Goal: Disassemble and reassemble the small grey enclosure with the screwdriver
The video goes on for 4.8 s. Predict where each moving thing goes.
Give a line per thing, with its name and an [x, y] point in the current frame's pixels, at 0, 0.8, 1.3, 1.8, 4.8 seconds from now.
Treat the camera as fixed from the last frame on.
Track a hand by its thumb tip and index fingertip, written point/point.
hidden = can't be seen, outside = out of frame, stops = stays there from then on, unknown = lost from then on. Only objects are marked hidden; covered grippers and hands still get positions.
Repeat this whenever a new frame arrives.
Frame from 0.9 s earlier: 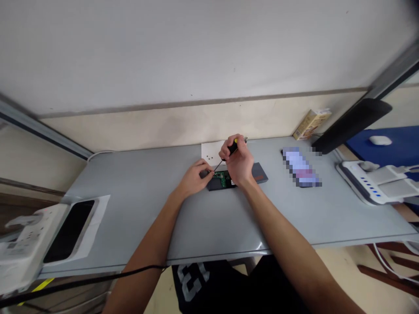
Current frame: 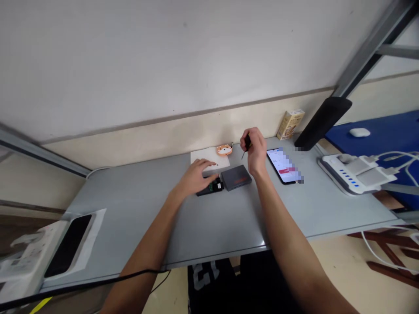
black and yellow screwdriver: [247, 143] [242, 163] [235, 163] [235, 163] hidden
green circuit board: [215, 185] [217, 199] stops
left hand: [217, 175]/[217, 166] [221, 211]/[222, 191] [186, 173]/[187, 176] [192, 180]/[194, 176] [186, 180]/[189, 183]
right hand: [253, 129]/[246, 139] [237, 174]/[234, 164] [229, 173]/[228, 165] [229, 172]/[227, 165] unknown

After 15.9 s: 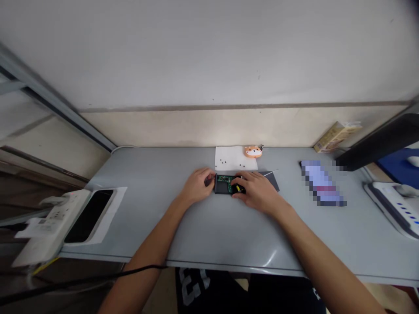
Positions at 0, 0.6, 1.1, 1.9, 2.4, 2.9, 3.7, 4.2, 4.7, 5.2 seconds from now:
black and yellow screwdriver: [242, 188] [242, 189] [242, 188] [271, 162] [269, 163] [267, 163] [267, 166] [267, 170] [262, 172] [260, 172]
left hand: [213, 180]/[215, 179] [212, 179]/[216, 178] [212, 179]/[215, 179] [235, 191]/[239, 175] [235, 193]/[239, 176] [236, 193]/[239, 176] [229, 176]/[230, 176] [233, 190]/[237, 174] [234, 192]/[238, 177] [234, 192]/[237, 179]
right hand: [235, 194]/[232, 185] [234, 194]/[232, 185] [235, 191]/[231, 182] [273, 152]/[267, 161] [273, 152]/[265, 162] [272, 152]/[265, 163] [272, 152]/[260, 165] [274, 153]/[265, 168] [265, 157]/[259, 171] [263, 158]/[258, 172]

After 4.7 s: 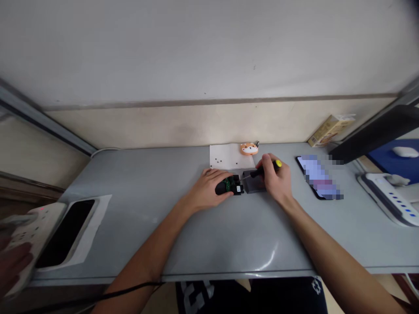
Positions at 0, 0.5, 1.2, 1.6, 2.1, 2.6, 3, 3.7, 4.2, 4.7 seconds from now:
black and yellow screwdriver: [261, 170] [259, 171] [259, 172] [252, 168] [255, 159] [256, 162] [248, 162] [251, 161] [252, 162] [252, 158]
left hand: [232, 193]/[236, 177] [232, 193]/[235, 179] [232, 193]/[235, 181] [232, 193]/[234, 185] stops
right hand: [264, 154]/[258, 170] [262, 156]/[257, 171] [262, 157]/[256, 172] [248, 155]/[252, 170] [249, 147]/[244, 151] [250, 150]/[254, 156] [259, 144]/[252, 150] [263, 145]/[252, 154] [257, 146]/[257, 154] [262, 145]/[256, 153]

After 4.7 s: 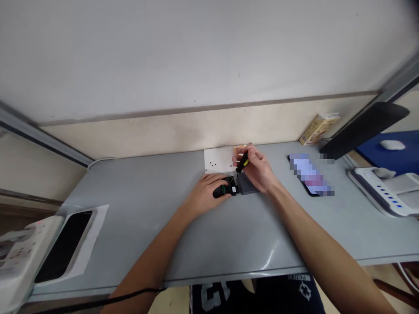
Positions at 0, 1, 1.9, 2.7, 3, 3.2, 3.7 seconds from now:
right hand: [251, 148]/[247, 156] [251, 146]/[244, 154] [255, 143]/[243, 153] [250, 148]/[246, 153] [251, 147]/[250, 157] [257, 142]/[242, 150] [252, 148]/[239, 152]

